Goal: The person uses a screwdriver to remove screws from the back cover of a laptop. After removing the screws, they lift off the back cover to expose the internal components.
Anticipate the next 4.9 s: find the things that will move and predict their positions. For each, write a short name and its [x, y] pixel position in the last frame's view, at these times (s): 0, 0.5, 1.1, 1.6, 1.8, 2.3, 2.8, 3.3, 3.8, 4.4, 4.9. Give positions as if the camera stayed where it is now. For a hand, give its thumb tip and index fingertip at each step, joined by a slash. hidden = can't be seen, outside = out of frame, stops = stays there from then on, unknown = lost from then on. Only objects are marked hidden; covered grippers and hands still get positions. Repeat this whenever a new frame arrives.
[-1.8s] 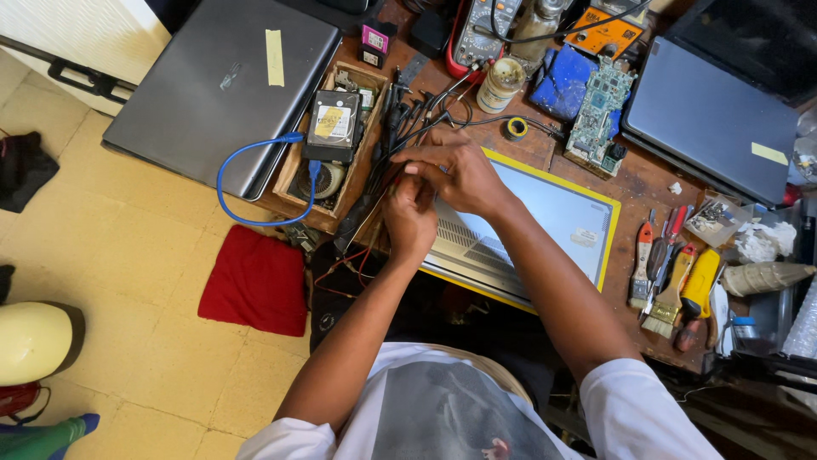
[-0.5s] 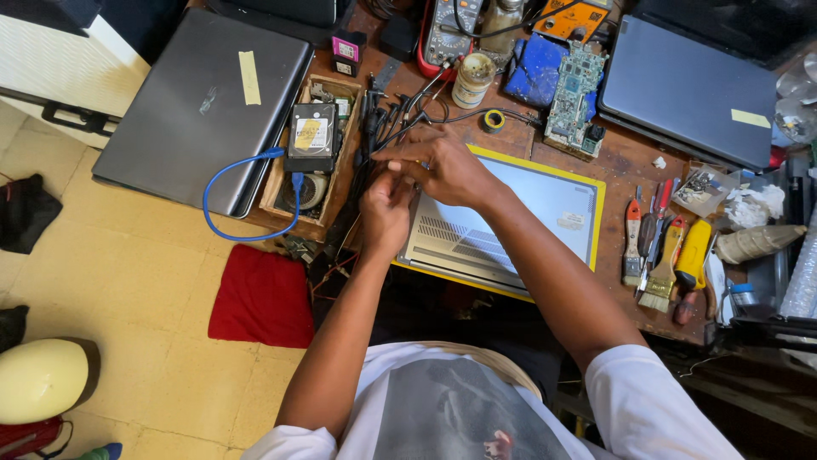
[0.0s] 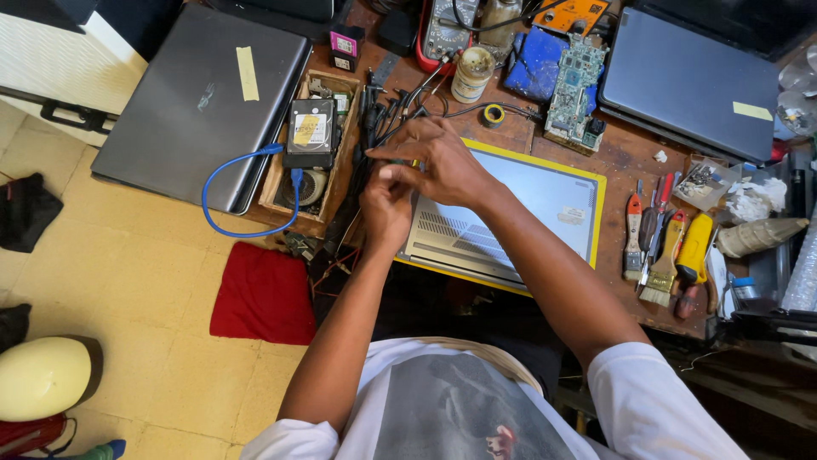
green-handled screwdriver: [411, 164] [404, 168] [403, 166] [405, 165] [416, 158] [457, 157] [466, 169] [425, 232] [402, 240] stops
left hand: [413, 178]/[412, 173] [414, 175]/[405, 172] [411, 170]/[409, 170] [415, 182]/[408, 174] [407, 192]/[405, 173] [417, 186]/[418, 186] [440, 190]/[437, 190] [387, 254]/[391, 236] [397, 256]/[397, 245] [403, 253]/[394, 244] [405, 258]/[404, 249]
right hand: [385, 167]/[370, 155] [388, 170]/[377, 153] [383, 179]/[370, 152] [395, 168]/[378, 139] [409, 154]/[403, 116] [465, 144]/[470, 111] [472, 160]/[481, 128] [420, 233]/[418, 203] [403, 237]/[396, 208] [399, 247]/[382, 234] [398, 242]/[384, 226]

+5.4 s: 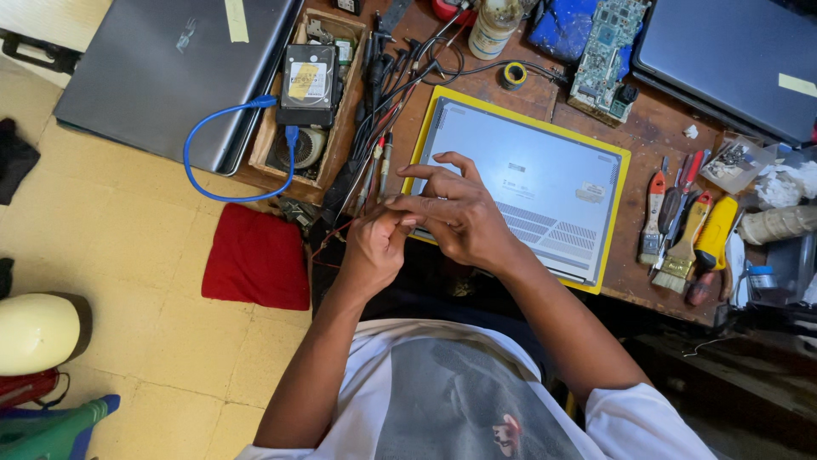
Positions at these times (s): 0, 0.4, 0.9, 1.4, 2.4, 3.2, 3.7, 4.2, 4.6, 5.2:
green-handled screwdriver: [410, 218] [407, 219] [412, 216] [408, 220] [407, 218] [414, 207] [506, 191] [545, 239] [543, 240] [534, 244]
left hand: [416, 213]/[419, 217] [414, 215]/[407, 215] [410, 214]/[403, 212] [420, 220]/[409, 212] [415, 219]/[404, 210] [413, 233]/[404, 220] [418, 233]/[413, 231] [492, 238]/[485, 208] [498, 248]/[493, 213] [504, 254]/[495, 214]
right hand: [405, 215]/[394, 207] [405, 215]/[388, 208] [397, 228]/[390, 199] [401, 218]/[391, 195] [390, 229]/[381, 193] [405, 206]/[399, 166] [503, 192]/[516, 154] [544, 239]/[562, 211] [543, 237]/[559, 211] [526, 246]/[533, 226]

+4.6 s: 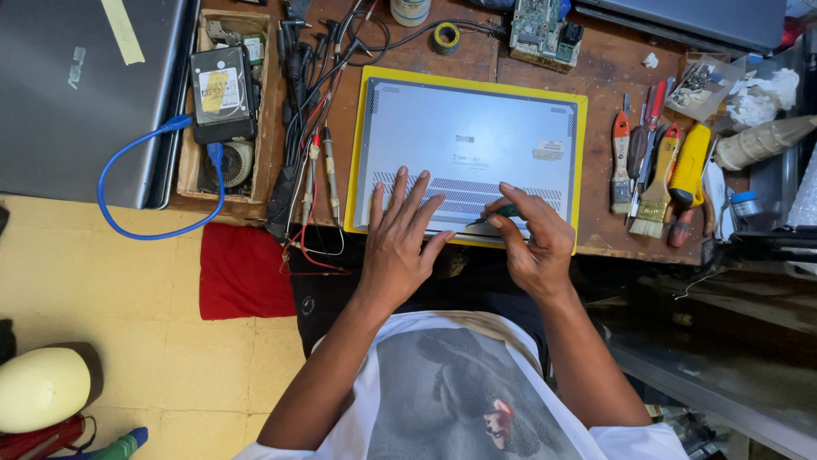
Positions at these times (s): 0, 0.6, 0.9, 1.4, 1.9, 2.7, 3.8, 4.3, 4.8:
green-handled screwdriver: [494, 216] [485, 223] [485, 227] [474, 229] [471, 231] [471, 224] stops
left hand: [454, 231]/[442, 195] [462, 236]/[445, 195] [463, 236]/[446, 196] [463, 235]/[449, 198] [471, 228]/[482, 225] [478, 224]/[478, 220] [486, 227]/[487, 207] [478, 218]/[479, 209] [489, 226]/[482, 210]
right hand: [495, 213]/[504, 183] [478, 226]/[478, 204] [483, 227]/[483, 206] [482, 226]/[469, 207] [473, 224]/[467, 207] [479, 220]/[461, 199] [480, 220]/[467, 197] stops

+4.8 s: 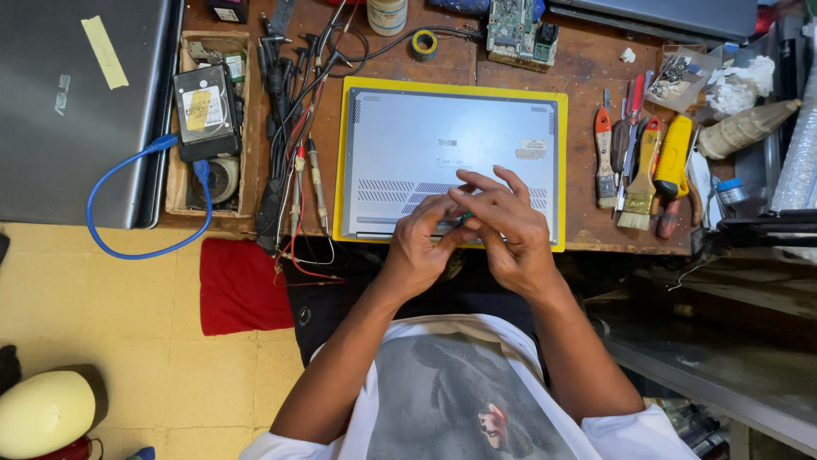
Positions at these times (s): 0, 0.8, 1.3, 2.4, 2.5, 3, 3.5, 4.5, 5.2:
green-handled screwdriver: [461, 221] [465, 216] [468, 213] [602, 142] [588, 141] [580, 149] hidden hidden hidden
silver laptop back cover: [449, 165] [449, 165] [449, 165] [449, 165] [449, 165] [451, 169] [448, 168] [464, 161] [467, 159]
silver laptop body: [449, 167] [449, 167] [449, 167] [449, 167] [449, 167] [451, 172] [447, 171] [467, 152] [470, 150]
left hand: [477, 227]/[468, 211] [469, 222]/[467, 211] [469, 241]/[454, 210] [435, 186]/[428, 172] [419, 172]/[407, 156] [395, 162]/[357, 134] [375, 114]/[345, 125] [331, 101]/[339, 126] [325, 103]/[334, 122]
right hand: [461, 225]/[452, 195] [465, 213]/[451, 186] [472, 211]/[462, 178] [600, 143]/[623, 104] [577, 150]/[601, 113] [571, 150]/[584, 132] [531, 122]/[565, 118] [589, 147]/[666, 131] [596, 145]/[671, 125]

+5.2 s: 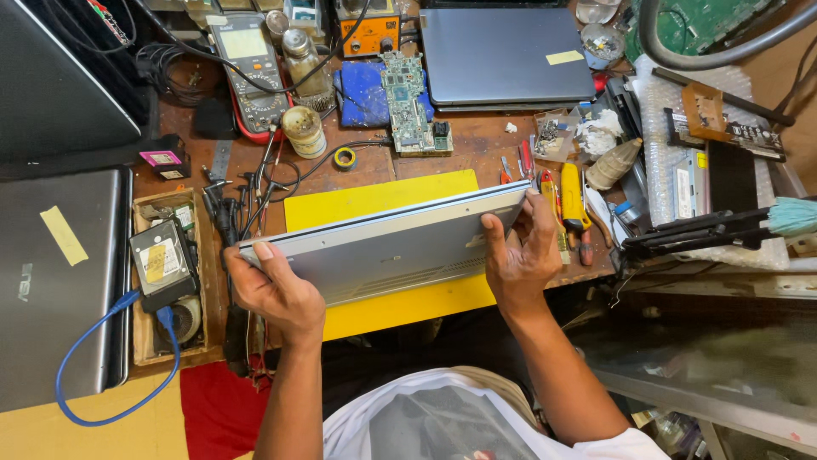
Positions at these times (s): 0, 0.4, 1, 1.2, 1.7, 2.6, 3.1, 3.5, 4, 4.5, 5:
silver laptop back cover: [393, 253] [393, 254] [396, 268] [395, 265] [387, 264] [444, 243] [402, 256] [404, 253] [396, 261] [388, 269] [391, 270]
silver laptop body: [393, 245] [393, 247] [395, 260] [393, 257] [385, 257] [441, 238] [397, 252] [400, 249] [392, 254] [382, 262] [383, 251]
left hand: [258, 245]/[271, 254] [259, 244]/[270, 252] [262, 255]/[279, 257] [266, 252]/[276, 255] [265, 250]/[273, 255] [260, 258]/[262, 239] [235, 274]/[256, 237] [227, 267]/[263, 235] [263, 257]/[279, 260] [285, 246]/[264, 244] [295, 240]/[265, 228]
right hand: [488, 221]/[535, 195] [485, 216]/[537, 190] [496, 205]/[541, 225] [490, 221]/[538, 227] [436, 237]/[478, 223] [298, 267]/[339, 229] [240, 282]/[277, 235] [215, 294]/[244, 248] [417, 231]/[443, 231] [404, 229]/[449, 234] [406, 214]/[442, 235]

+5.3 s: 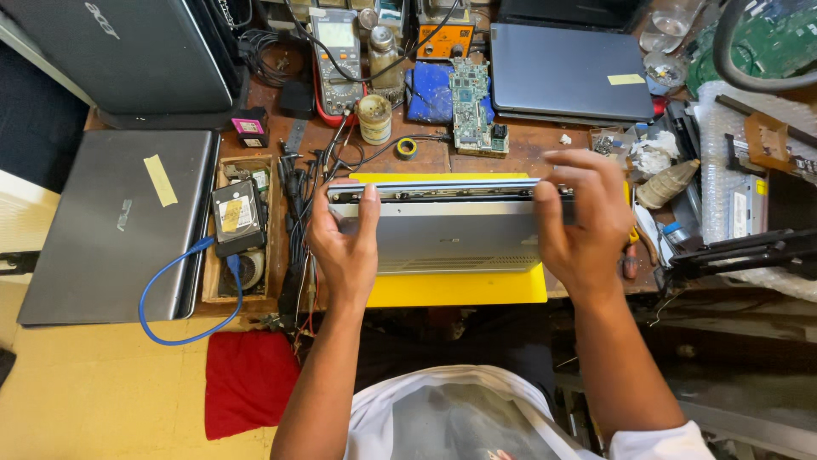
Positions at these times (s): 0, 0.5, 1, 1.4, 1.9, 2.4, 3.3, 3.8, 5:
silver laptop back cover: [449, 239] [452, 218] [446, 234] [443, 232] [445, 233] [443, 233] [445, 234] [445, 234] [477, 172]
silver laptop body: [449, 221] [452, 213] [446, 237] stops
left hand: [373, 193]/[359, 187] [362, 220]/[330, 185] [379, 220]/[348, 198] [386, 226]/[349, 206] [384, 223]/[350, 205] [381, 223]/[349, 207] [373, 228]/[351, 210] [367, 232]/[351, 215] [350, 201]/[334, 165]
right hand: [524, 183]/[526, 193] [548, 222]/[576, 189] [523, 222]/[539, 199] [513, 223]/[534, 207] [517, 223]/[536, 209] [516, 231]/[533, 213] [520, 233]/[527, 219] [519, 237]/[523, 218] [572, 190]/[577, 173]

